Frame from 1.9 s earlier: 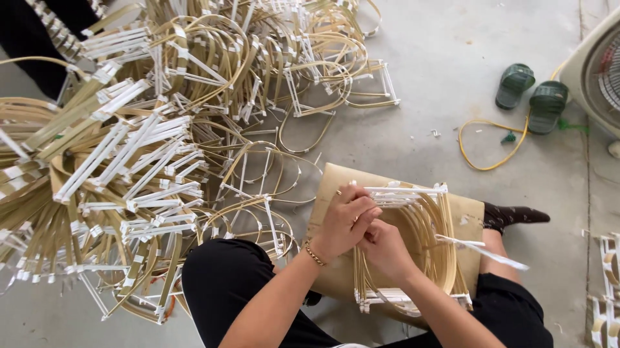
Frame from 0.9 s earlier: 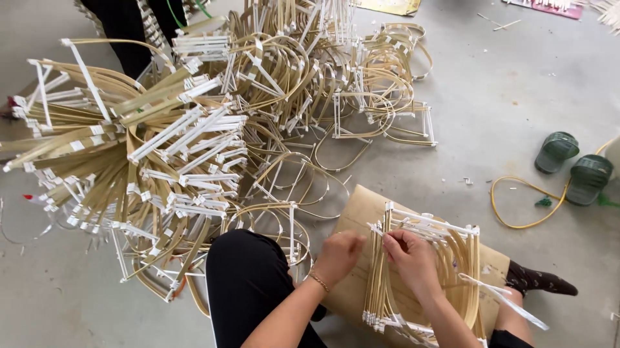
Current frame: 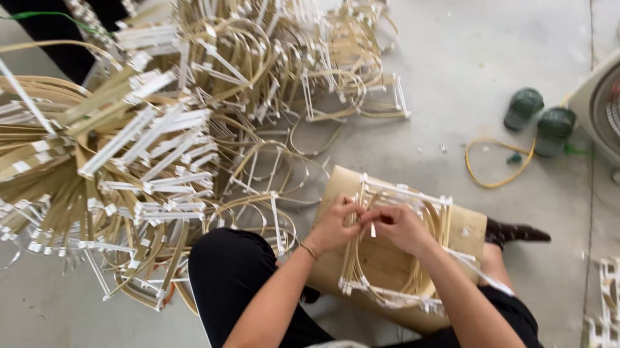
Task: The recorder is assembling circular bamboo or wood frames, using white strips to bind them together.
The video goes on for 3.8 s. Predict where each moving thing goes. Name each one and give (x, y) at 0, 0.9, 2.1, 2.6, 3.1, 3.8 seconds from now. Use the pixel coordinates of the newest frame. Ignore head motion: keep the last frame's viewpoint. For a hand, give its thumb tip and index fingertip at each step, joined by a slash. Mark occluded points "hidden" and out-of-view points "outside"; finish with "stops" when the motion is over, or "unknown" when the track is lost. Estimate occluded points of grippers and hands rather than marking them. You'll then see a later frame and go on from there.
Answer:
left hand: (367, 223)/(364, 213) (331, 203)/(333, 203) (361, 218)/(363, 217) (366, 211)/(381, 196) (360, 223)/(362, 218) (359, 223)/(359, 220)
right hand: (370, 224)/(364, 219) (381, 221)/(380, 221) (366, 225)/(359, 220) (364, 223)/(361, 223) (367, 225)/(364, 222) (366, 221)/(367, 215)

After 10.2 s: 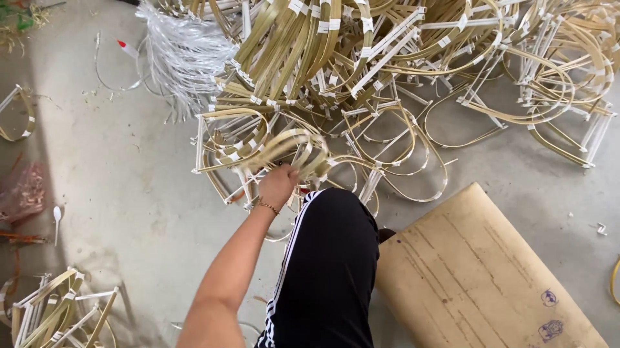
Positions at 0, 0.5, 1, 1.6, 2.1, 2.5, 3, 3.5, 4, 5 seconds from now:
bamboo arch frame with white crossbar: (283, 160) outside (487, 317) (459, 306) stops
bamboo arch frame with white crossbar: hidden hidden (373, 148) (373, 148) (380, 149) (490, 233) outside (503, 341) (491, 327) (487, 325)
bamboo arch frame with white crossbar: hidden hidden hidden hidden hidden hidden (381, 164) (381, 164) (381, 164) (365, 158)
left hand: (297, 170)/(289, 171) (503, 301)/(467, 299) (442, 277)/(438, 261) (430, 249)/(425, 230) (383, 172)/(377, 169) (438, 233)/(435, 226) (469, 341)/(486, 302) (437, 264)/(446, 246) (433, 269)/(431, 254) (350, 171)/(348, 170)

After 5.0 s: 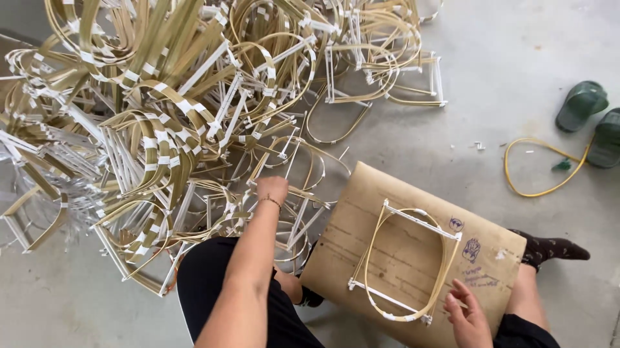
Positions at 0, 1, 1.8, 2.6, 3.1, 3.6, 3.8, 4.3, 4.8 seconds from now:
bamboo arch frame with white crossbar: (283, 166) (446, 269) (410, 258) stops
bamboo arch frame with white crossbar: hidden hidden hidden (207, 162) (188, 175) (145, 200) (135, 195) (413, 242) (437, 260)
left hand: (278, 183)/(278, 184) (379, 239)/(384, 215) (371, 240)/(365, 220) (243, 161)/(238, 169) (244, 177)/(243, 157) (201, 175)/(205, 157) (169, 148)/(180, 134) (378, 199)/(369, 169) (381, 250)/(380, 224)
right hand: (451, 297)/(457, 281) (475, 292)/(465, 273) (434, 280)/(452, 263) (475, 291)/(483, 279) (467, 298)/(469, 283) (458, 306)/(457, 292) (451, 304)/(449, 287) (445, 291)/(439, 266) (467, 294)/(467, 270)

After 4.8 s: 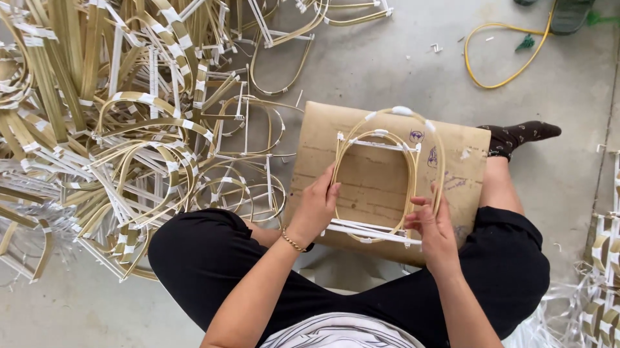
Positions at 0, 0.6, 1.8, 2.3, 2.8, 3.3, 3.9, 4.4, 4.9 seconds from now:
bamboo arch frame with white crossbar: (386, 179) (396, 195) (377, 178) (376, 185) (376, 185) (376, 185) hidden hidden hidden
bamboo arch frame with white crossbar: hidden hidden hidden (135, 172) (71, 238) (399, 202) (375, 181) (356, 198) (356, 198)
bamboo arch frame with white crossbar: hidden hidden hidden hidden hidden (157, 163) (157, 163) (151, 148) (131, 126)
left hand: (338, 185)/(333, 161) (350, 190)/(370, 175) (342, 171)/(329, 151) (190, 160)/(174, 159) (266, 175)/(261, 160) (337, 197)/(331, 171) (332, 198)/(325, 175) (233, 136)/(212, 141) (230, 155)/(233, 154)
right hand: (430, 205)/(430, 183) (458, 207)/(442, 179) (411, 186)/(429, 163) (461, 192)/(463, 174) (382, 219)/(410, 174) (434, 207)/(426, 192) (407, 198)/(422, 174) (438, 203)/(459, 179) (432, 208)/(436, 184)

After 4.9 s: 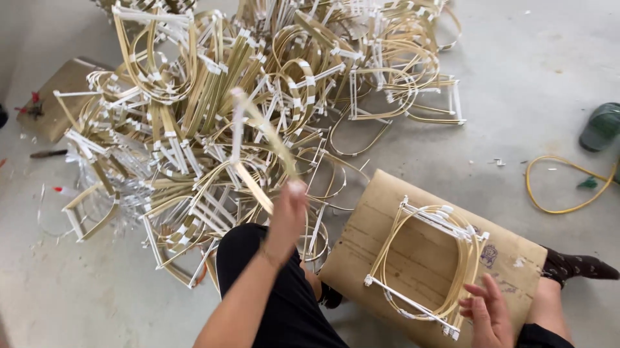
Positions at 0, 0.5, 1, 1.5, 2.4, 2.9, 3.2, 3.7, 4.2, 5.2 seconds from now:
bamboo arch frame with white crossbar: (262, 155) (431, 289) (421, 299) (427, 281) (435, 256) (421, 254) (421, 254) (421, 254) (421, 254) hidden
bamboo arch frame with white crossbar: hidden hidden hidden (225, 202) (225, 202) (223, 202) (223, 207) (201, 166) (438, 275) (427, 261)
left hand: (309, 197)/(309, 197) (385, 250)/(368, 215) (358, 232)/(362, 217) (378, 223)/(374, 204) (384, 244)/(380, 221) (262, 205)/(250, 204) (259, 221)/(247, 224) (225, 170)/(209, 181) (373, 239)/(373, 218) (375, 250)/(372, 227)
right hand: (480, 300)/(484, 277) (484, 308)/(464, 307) (485, 300)/(469, 298) (434, 307)/(450, 280) (451, 278)/(471, 260) (488, 300)/(500, 287) (486, 308)/(501, 295) (481, 307)/(490, 287) (480, 301)/(447, 284) (452, 288)/(468, 269)

